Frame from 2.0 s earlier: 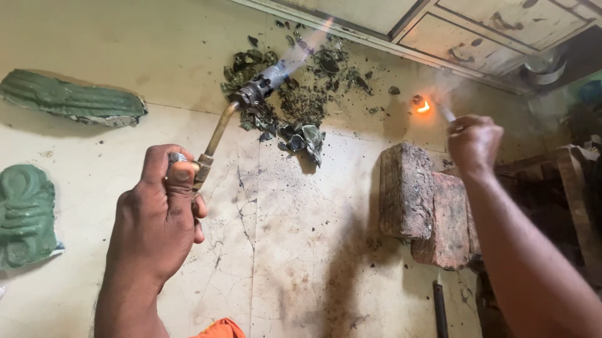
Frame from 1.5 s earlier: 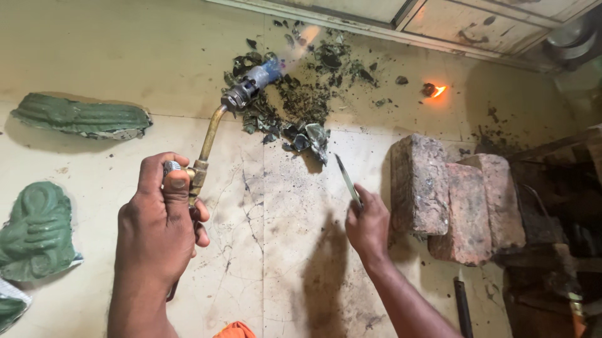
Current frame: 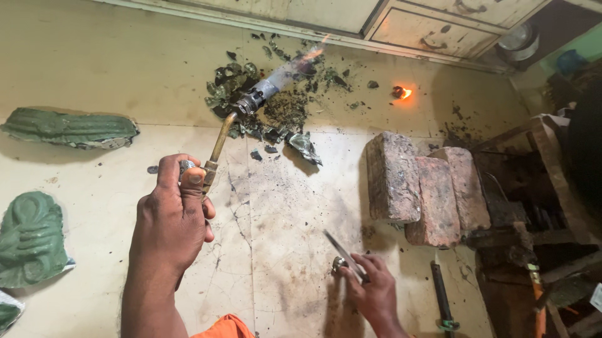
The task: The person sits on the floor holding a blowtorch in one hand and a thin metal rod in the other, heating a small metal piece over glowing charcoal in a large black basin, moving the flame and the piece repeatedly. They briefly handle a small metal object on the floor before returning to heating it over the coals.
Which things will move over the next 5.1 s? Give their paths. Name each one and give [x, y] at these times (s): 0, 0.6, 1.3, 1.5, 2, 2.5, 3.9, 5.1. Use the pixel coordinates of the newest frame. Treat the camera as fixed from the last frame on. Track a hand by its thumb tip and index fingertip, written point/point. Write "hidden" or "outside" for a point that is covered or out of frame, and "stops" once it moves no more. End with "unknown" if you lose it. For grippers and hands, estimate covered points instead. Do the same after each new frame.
brass gas blowtorch: [211, 169] [260, 197] [411, 297] [439, 319] [440, 318] [454, 309] [416, 326] outside
long metal tweezers: [346, 256] [381, 286] outside outside outside outside outside outside
small rounded metal piece: [339, 266] [367, 299] outside outside outside outside outside outside
left hand: [206, 161]/[200, 171] [255, 203]/[239, 191] [434, 329]/[408, 320] outside/[442, 332] outside [478, 330]/[444, 336] outside/[418, 331] outside
right hand: [343, 273]/[352, 256] [364, 299]/[363, 290] outside outside outside outside outside [347, 333]/[331, 314]

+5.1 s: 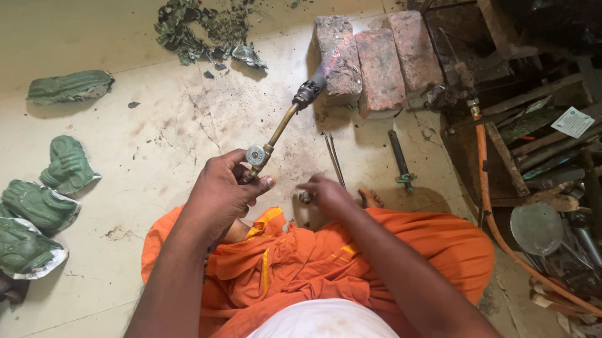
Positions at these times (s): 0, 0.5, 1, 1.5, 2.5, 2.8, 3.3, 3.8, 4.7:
brass gas blowtorch: [262, 157] [265, 165] [271, 164] [267, 158] [287, 167] [279, 164] [265, 159] [276, 166] [432, 38]
long metal tweezers: [335, 161] [332, 156] [313, 177] [356, 163] [348, 204] [355, 196] [334, 233] [334, 242] outside
small rounded metal piece: [305, 196] [308, 194] [308, 193] [333, 186] [314, 210] [301, 204] [288, 194] [301, 208] outside
left hand: [274, 182]/[264, 177] [272, 185]/[270, 185] [281, 179]/[276, 191] [283, 170]/[285, 176] [299, 179]/[303, 186] [291, 179]/[292, 179] [271, 186]/[282, 170] [281, 198]/[294, 176] [437, 51]/[411, 26]
right hand: [314, 199]/[297, 187] [339, 172]/[340, 158] [309, 201]/[321, 181] [332, 200]/[332, 175] [312, 201]/[310, 188] [329, 210]/[330, 187] [343, 236]/[333, 227] [336, 238]/[328, 225] outside

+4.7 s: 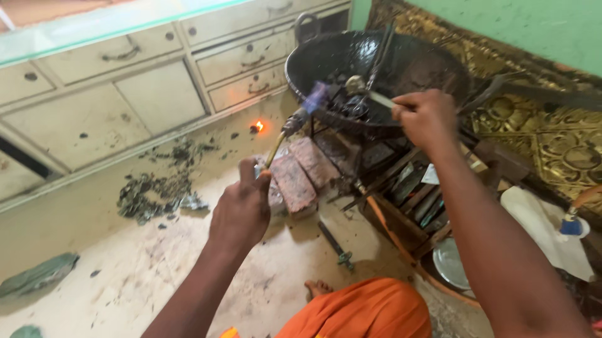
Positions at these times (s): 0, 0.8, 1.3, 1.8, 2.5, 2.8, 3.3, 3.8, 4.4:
brass gas blowtorch: [264, 170] [303, 135] [307, 133] [302, 143] [297, 126] [294, 124] [298, 123] stops
long metal tweezers: [383, 100] [369, 100] [369, 101] [370, 99] [369, 101] [368, 100] [368, 98] [367, 95] [369, 93]
left hand: [268, 176]/[252, 167] [305, 133]/[293, 138] [311, 131]/[295, 133] [308, 156]/[289, 122] [296, 148]/[272, 100] [297, 143]/[267, 99] [297, 144]/[272, 100] stops
right hand: [391, 106]/[392, 98] [380, 103]/[378, 105] [380, 103]/[378, 104] [381, 103]/[378, 103] [379, 105]/[378, 101] [378, 105]/[376, 101] [378, 102]/[376, 101] [378, 101]/[377, 98] [378, 99]/[388, 94]

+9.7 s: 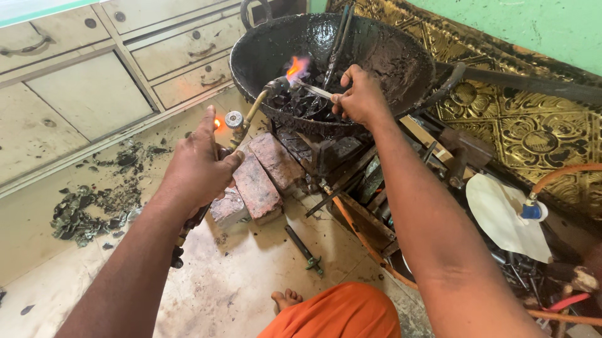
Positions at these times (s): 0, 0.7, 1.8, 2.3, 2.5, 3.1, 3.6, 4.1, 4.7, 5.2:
brass gas blowtorch: [241, 131] [242, 134] [251, 135] [247, 132] [247, 133] [253, 136] [255, 134] [252, 134] [247, 133] [245, 134]
small rounded metal piece: [294, 82] [298, 83] [307, 84] [303, 82] stops
left hand: [242, 156]/[206, 107] [243, 159]/[206, 108] [250, 159]/[218, 112] [248, 154]/[214, 108] [247, 157]/[213, 110] [251, 159]/[214, 112] [253, 158]/[216, 110] [253, 160]/[216, 111] [248, 155]/[210, 111] [246, 156]/[207, 112]

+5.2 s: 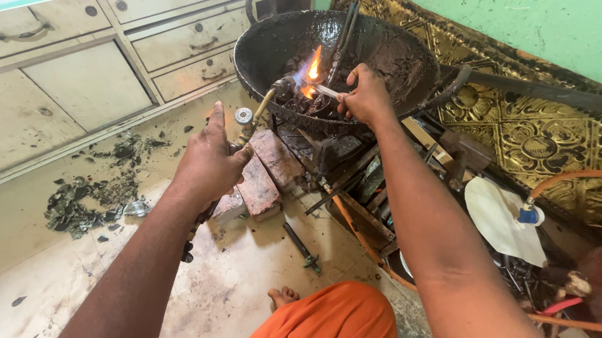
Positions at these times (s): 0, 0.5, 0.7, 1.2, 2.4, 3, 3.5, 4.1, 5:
brass gas blowtorch: [248, 130] [251, 133] [252, 133] [249, 133] [235, 126] [240, 127] [242, 130] [246, 133] [230, 131]
left hand: [249, 151]/[211, 105] [252, 157]/[213, 107] [255, 154]/[215, 104] [251, 156]/[212, 108] [237, 152]/[198, 100] [242, 152]/[204, 100] [244, 155]/[206, 104] [246, 156]/[210, 104] [231, 154]/[186, 107]

